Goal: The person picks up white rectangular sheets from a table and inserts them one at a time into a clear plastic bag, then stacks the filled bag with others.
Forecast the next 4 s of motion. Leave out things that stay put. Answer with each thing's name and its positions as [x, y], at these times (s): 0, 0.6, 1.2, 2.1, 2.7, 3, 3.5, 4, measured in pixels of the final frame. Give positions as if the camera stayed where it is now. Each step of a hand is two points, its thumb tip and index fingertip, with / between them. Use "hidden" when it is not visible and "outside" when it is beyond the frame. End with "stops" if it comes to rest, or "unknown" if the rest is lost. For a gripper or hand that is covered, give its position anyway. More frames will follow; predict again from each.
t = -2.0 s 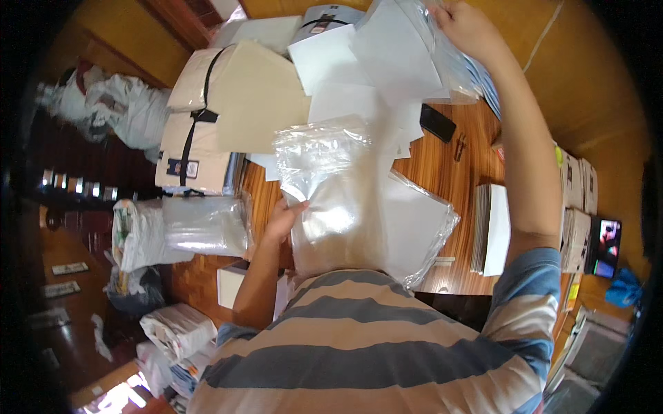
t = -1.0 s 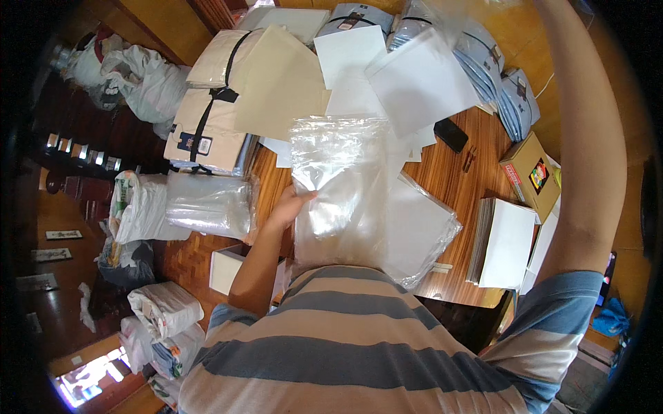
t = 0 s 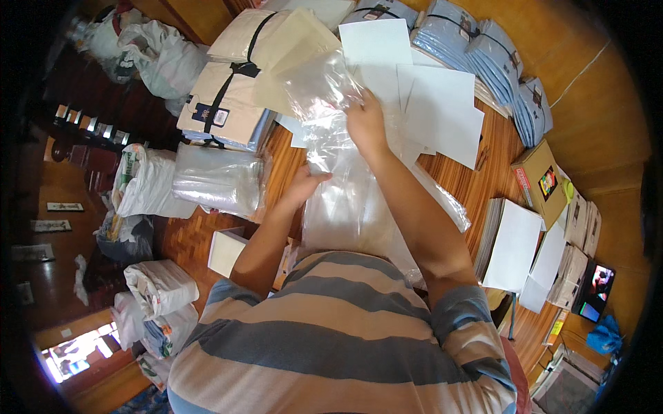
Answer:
bunch of empty clear plastic bags: [345, 186] [347, 179] [352, 182] [330, 171] [262, 168] [263, 174] [271, 183] [281, 175]
clear plastic bag: [321, 93] [375, 157] [351, 158] hidden hidden hidden hidden hidden
clear plastic bag: hidden hidden hidden [420, 220] [432, 228] [474, 202] [459, 168] [485, 170]
white rectangular sheet: hidden hidden hidden [412, 218] [430, 224] [470, 197] [454, 169] [477, 167]
left hand: [329, 176]/[328, 169] [323, 169]/[327, 167] [333, 177]/[328, 162] [305, 154]/[304, 139] [229, 152]/[224, 138] [231, 161]/[225, 148] [245, 179]/[239, 163] [261, 168]/[256, 154]
right hand: [352, 96]/[348, 91] [400, 205]/[388, 205] [377, 165]/[397, 160] [432, 234]/[459, 237] [470, 240]/[470, 253] [526, 184]/[520, 198] [478, 141]/[482, 150] [513, 143]/[517, 145]

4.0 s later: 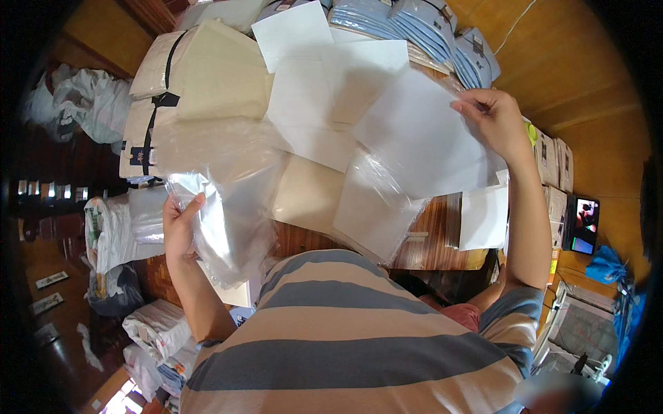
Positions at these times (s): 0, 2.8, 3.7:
bunch of empty clear plastic bags: [223, 197] [321, 151] [325, 169]
clear plastic bag: [430, 137] outside [319, 111]
white rectangular sheet: [423, 135] [406, 108] [406, 108]
left hand: [201, 196]/[194, 183] [290, 147]/[288, 131] [295, 176]/[295, 167]

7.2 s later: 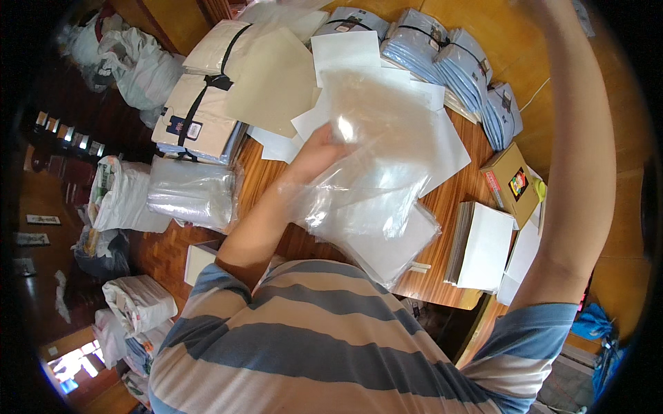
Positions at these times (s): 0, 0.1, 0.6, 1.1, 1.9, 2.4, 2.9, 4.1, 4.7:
bunch of empty clear plastic bags: [373, 160] [367, 173] [375, 174] [352, 190] [358, 190] [356, 181] [361, 191] [357, 189] [346, 188]
clear plastic bag: hidden hidden [276, 135] [324, 163] [354, 194] [346, 199] [357, 204] hidden hidden
clear plastic bag: hidden hidden hidden hidden hidden hidden hidden [419, 237] [392, 237]
white rectangular sheet: hidden hidden hidden hidden hidden hidden hidden [418, 236] [387, 236]
left hand: [362, 148]/[364, 129] [350, 169]/[352, 149] [335, 182]/[331, 156] [329, 181]/[323, 157] [327, 182]/[317, 160] [326, 181]/[321, 160] [327, 173]/[325, 164] [332, 181]/[320, 156] [320, 177]/[316, 158]

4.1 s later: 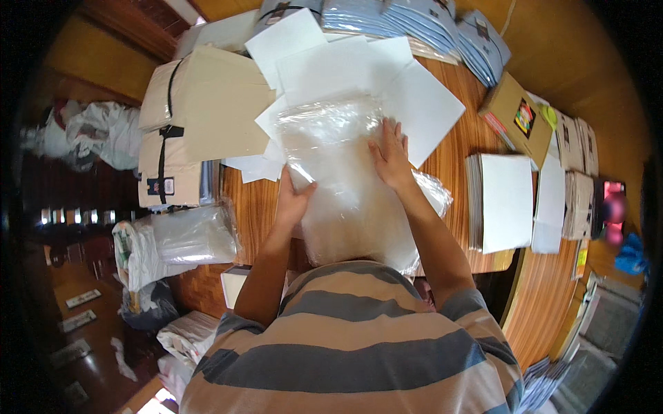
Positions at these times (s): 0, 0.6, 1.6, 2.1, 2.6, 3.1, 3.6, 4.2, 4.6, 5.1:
bunch of empty clear plastic bags: [342, 181] [333, 183] [330, 180] [307, 186] [292, 200] [317, 195] [334, 189] stops
clear plastic bag: [425, 207] [398, 215] [397, 213] [430, 207] [330, 4] outside [256, 29] [340, 132] [358, 178] [343, 207]
white rectangular sheet: [423, 207] [393, 214] [383, 206] [416, 189] [341, 9] [333, 36] [348, 54] stops
left hand: [315, 183]/[294, 162] [302, 183]/[291, 165] [299, 183]/[291, 166] [280, 182]/[270, 165] [270, 208]/[255, 189] [292, 209]/[274, 190] [309, 200]/[291, 178] [309, 201]/[287, 180] [303, 198]/[290, 185] [313, 202]/[293, 180]
right hand: [374, 144]/[389, 123] [424, 224]/[433, 226] [427, 217]/[426, 218] [460, 167]/[465, 182] outside unknown

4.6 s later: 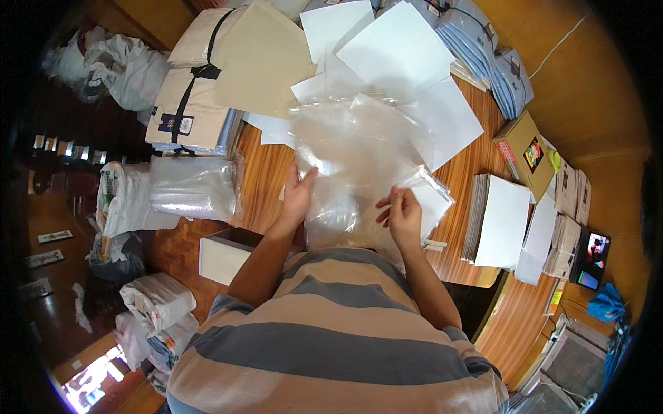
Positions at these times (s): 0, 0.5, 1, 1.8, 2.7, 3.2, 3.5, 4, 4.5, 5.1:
bunch of empty clear plastic bags: [350, 176] [349, 172] [349, 172] [346, 170] [336, 162] stops
clear plastic bag: [378, 166] [355, 190] [351, 177] hidden hidden hidden hidden hidden hidden hidden
clear plastic bag with white sheet: [430, 205] [430, 205] [430, 205] [430, 205] [419, 212] [408, 208] [404, 203] [405, 203] [404, 204] [400, 204]
left hand: [317, 172]/[305, 157] [327, 179]/[311, 153] [326, 183]/[312, 156] [319, 169]/[312, 154] [309, 164]/[307, 154] stops
right hand: [396, 187]/[388, 199] [374, 233]/[379, 239] [359, 209]/[358, 200] [363, 180]/[371, 153] [440, 227]/[442, 234] [426, 218]/[446, 210] [414, 217]/[439, 210] [431, 217]/[443, 211] [427, 215]/[441, 208] [435, 214]/[444, 210]

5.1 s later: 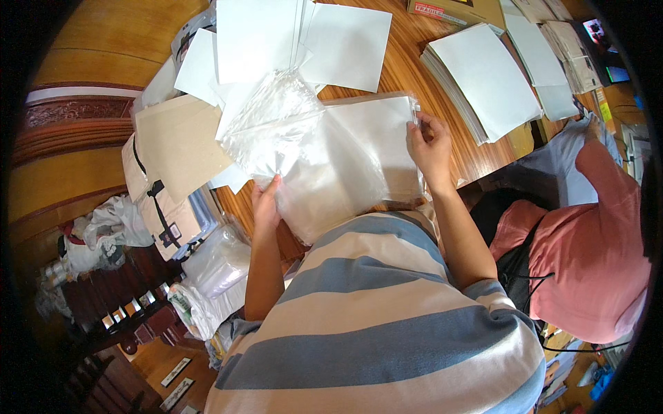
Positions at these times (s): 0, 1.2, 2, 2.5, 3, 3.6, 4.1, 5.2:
right hand: [414, 125]/[419, 114] [400, 138]/[403, 137] [416, 125]/[420, 121] [412, 120]/[423, 121] [413, 106]/[420, 104] [413, 116]/[422, 120] [408, 128]/[407, 127] [414, 129]/[421, 132]

